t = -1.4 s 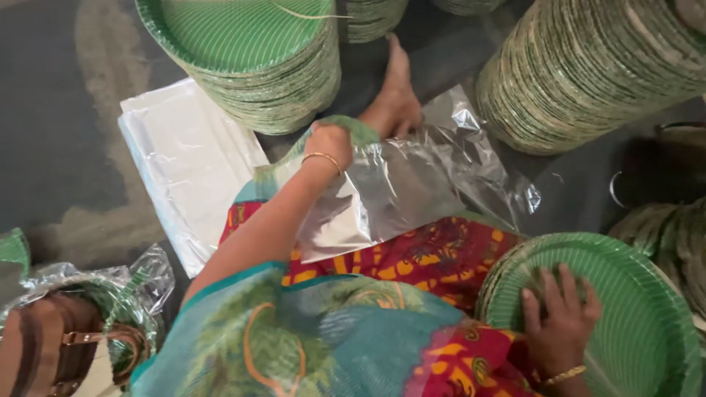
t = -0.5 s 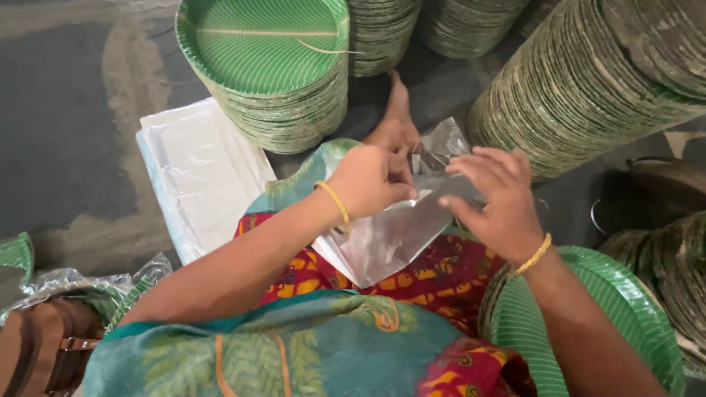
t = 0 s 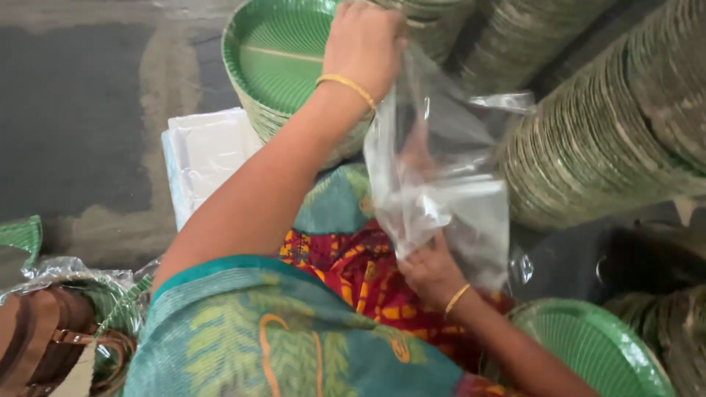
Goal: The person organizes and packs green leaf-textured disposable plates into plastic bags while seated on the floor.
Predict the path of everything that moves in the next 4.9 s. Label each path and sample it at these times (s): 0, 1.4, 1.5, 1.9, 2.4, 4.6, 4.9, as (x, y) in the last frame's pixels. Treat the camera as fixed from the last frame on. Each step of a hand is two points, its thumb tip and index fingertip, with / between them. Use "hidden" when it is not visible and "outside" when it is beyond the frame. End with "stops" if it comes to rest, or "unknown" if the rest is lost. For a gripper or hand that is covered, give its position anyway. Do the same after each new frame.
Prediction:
clear plastic bag: (439, 176) (438, 210) (440, 229) (481, 203) (567, 312) hidden hidden
small stack of green plates: (579, 358) (579, 358) (579, 358) (579, 358) outside hidden hidden
clear plastic bag: hidden hidden hidden hidden (427, 175) (444, 187) (413, 193)
left hand: (398, 42)/(393, 43) (449, 102)/(438, 97) (480, 159)/(469, 133) (392, 158)/(424, 140) (453, 325)/(482, 330) (449, 251)/(450, 246) (328, 143)/(329, 132)
right hand: (406, 268)/(407, 265) (426, 267)/(425, 241) (451, 220)/(463, 197) (560, 237)/(594, 219) (660, 359)/(649, 349) outside (437, 221)/(437, 205)

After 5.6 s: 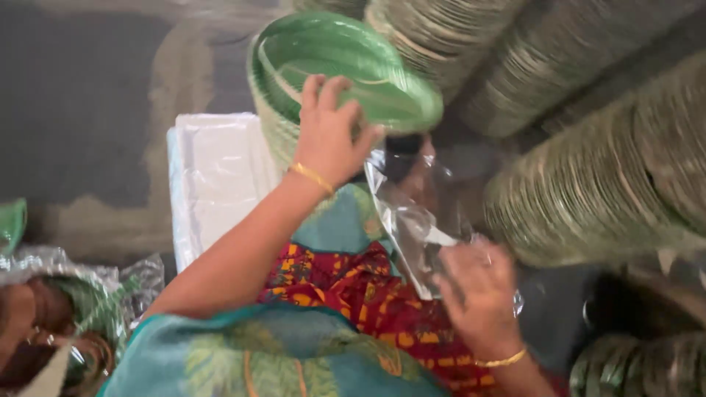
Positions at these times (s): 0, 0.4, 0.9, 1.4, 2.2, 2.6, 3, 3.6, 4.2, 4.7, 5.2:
clear plastic bag: (430, 221) (474, 219) stops
green leaf-textured plate: (359, 94) (499, 249) (498, 279) (529, 275) hidden hidden hidden hidden hidden hidden hidden
green leaf-textured plate: hidden (482, 244) (482, 271) (422, 211) (405, 250) (508, 279) (465, 260) hidden hidden hidden hidden
small stack of green plates: hidden hidden hidden hidden outside outside (561, 303) outside outside outside outside
left hand: (375, 134)/(360, 122) (474, 284)/(480, 223) (468, 304)/(491, 248) (372, 200)/(374, 175) (354, 240)/(359, 183) (452, 272)/(461, 229) (460, 275)/(468, 234) (526, 350)/(531, 329) (532, 364)/(539, 314) (523, 350)/(512, 333) (500, 348)/(496, 338)
right hand: (434, 280)/(440, 256) (461, 302)/(471, 280) (481, 316)/(466, 298) (524, 321)/(519, 296) outside (651, 391)/(648, 381) (465, 354)/(473, 325) (552, 368)/(590, 359) (543, 361)/(571, 345) (542, 364)/(571, 348) (532, 363)/(573, 353)

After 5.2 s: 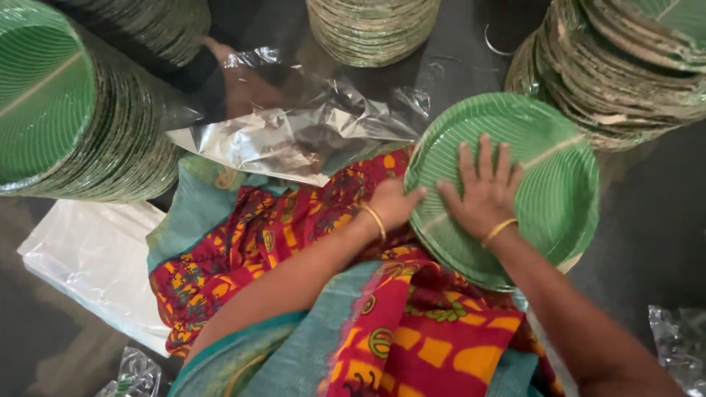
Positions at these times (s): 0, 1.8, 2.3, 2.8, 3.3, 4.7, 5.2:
small stack of green plates: (502, 190) (244, 209) (233, 221) (242, 228) (254, 232) (465, 230) (469, 222)
green leaf-textured plate: (28, 94) (28, 94) (28, 94) (44, 110) (143, 133) (471, 227) (478, 219)
left hand: (424, 189)/(421, 182) (229, 229)/(240, 217) (253, 233)/(250, 217) (261, 238)/(249, 226) (251, 228)/(244, 217) (407, 176)/(408, 164) (263, 197)/(265, 189)
right hand: (445, 182)/(467, 142) (358, 143)/(347, 136) (287, 261)/(278, 252) (67, 189)/(53, 184) (190, 223)/(166, 220) (425, 248)/(421, 205) (427, 241)/(423, 199)

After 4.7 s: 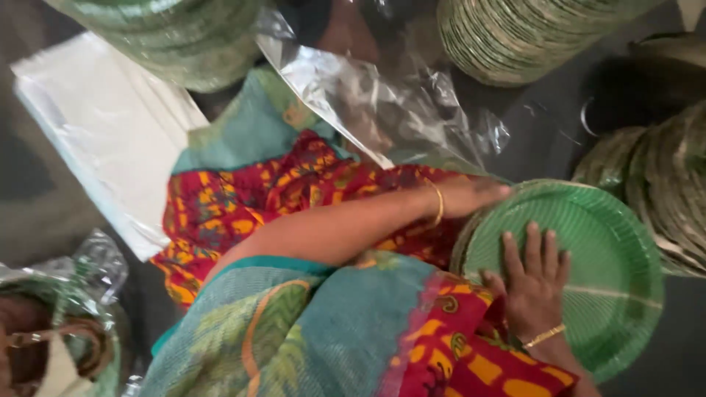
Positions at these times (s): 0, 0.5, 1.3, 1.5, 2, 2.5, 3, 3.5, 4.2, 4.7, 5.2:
clear plastic bag: (386, 105) (407, 102) (331, 150) (343, 143) (364, 151) (379, 163) (355, 151) (378, 138) (563, 184) (455, 186) (381, 183)
small stack of green plates: (560, 281) (585, 279) (566, 267) (566, 267) (566, 267) (566, 267) (566, 267) (566, 267) (553, 275) (447, 185) (386, 180)
green leaf-textured plate: (565, 281) (587, 279) (572, 266) (572, 266) (572, 266) (572, 266) (572, 266) (572, 266) (552, 275) (448, 182) (389, 173)
left hand: (496, 199)/(496, 187) (361, 145)/(365, 138) (351, 207)/(354, 179) (361, 187)/(361, 179) (330, 44)/(323, 39) (373, 108)/(364, 116) (303, 3)/(313, 19) (341, 88)/(349, 72) (457, 231)/(486, 229) (356, 238)/(380, 220) (307, 168)/(318, 152)
right hand: (486, 272)/(507, 234) (493, 268)/(514, 229) (398, 190)/(393, 184) (411, 178)/(411, 164) (382, 226)/(382, 220) (435, 80)/(443, 59) (362, 207)/(359, 192) (438, 62)/(451, 61) (646, 181)/(637, 177) (515, 305)/(521, 283) (479, 285)/(465, 254)

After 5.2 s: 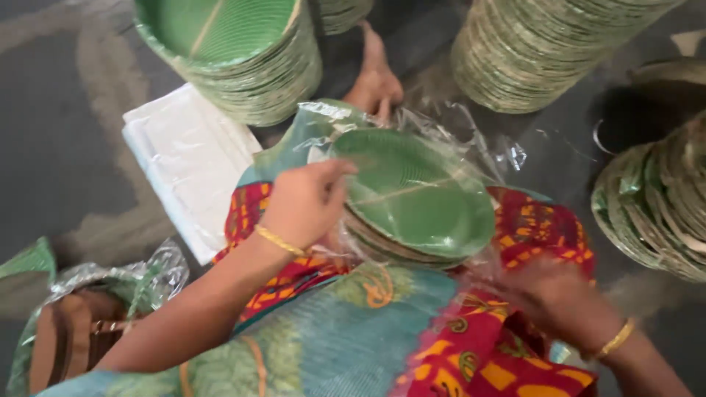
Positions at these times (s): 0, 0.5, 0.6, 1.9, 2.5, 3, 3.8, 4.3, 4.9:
clear plastic bag: (406, 198) (389, 178) (386, 184) outside hidden hidden hidden hidden hidden
small stack of green plates: (410, 198) (394, 182) (392, 184) outside hidden hidden hidden hidden hidden
green leaf-textured plate: (413, 192) (396, 180) (394, 180) outside hidden hidden hidden hidden hidden
clear plastic bag: (395, 177) (395, 177) (395, 177) (395, 177) (395, 177) (395, 189) (408, 200) (399, 184) (384, 158)
green leaf-textured plate: (218, 17) (218, 17) (218, 17) (218, 17) (218, 17) (218, 17) (255, 33) (343, 26) (452, 143)
left hand: (341, 183)/(350, 170) (329, 191)/(335, 168) (306, 188)/(303, 176) (361, 161)/(372, 151) unknown
right hand: (508, 298)/(491, 268) (405, 177)/(407, 171) (446, 177)/(449, 175) outside unknown

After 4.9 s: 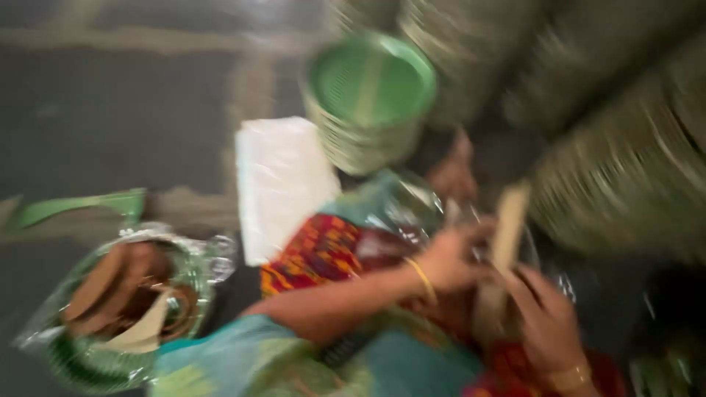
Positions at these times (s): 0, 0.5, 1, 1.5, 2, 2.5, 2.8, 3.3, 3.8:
green leaf-textured plate: (505, 254) (534, 261) (561, 232) hidden hidden hidden hidden hidden hidden
green leaf-textured plate: (499, 254) (520, 250) (420, 157) (385, 221) (488, 241) (542, 304) (541, 286) (530, 274) (523, 268)
small stack of green plates: outside outside outside outside outside outside (542, 308) (533, 301) (530, 284)
green leaf-textured plate: outside outside outside outside outside outside (548, 309) (551, 314) outside
left hand: (495, 277)/(493, 221) (500, 286)/(509, 233) (354, 161)/(351, 148) (327, 219)/(325, 182) (419, 243)/(446, 200) (482, 288)/(505, 248) (531, 300)/(549, 259) (518, 293)/(554, 263) (519, 295)/(551, 254)
right hand: (508, 290)/(503, 278) (477, 293)/(482, 267) (548, 301)/(548, 277) (526, 303)/(524, 291) outside outside (606, 375)/(598, 356) (578, 348)/(577, 336) outside

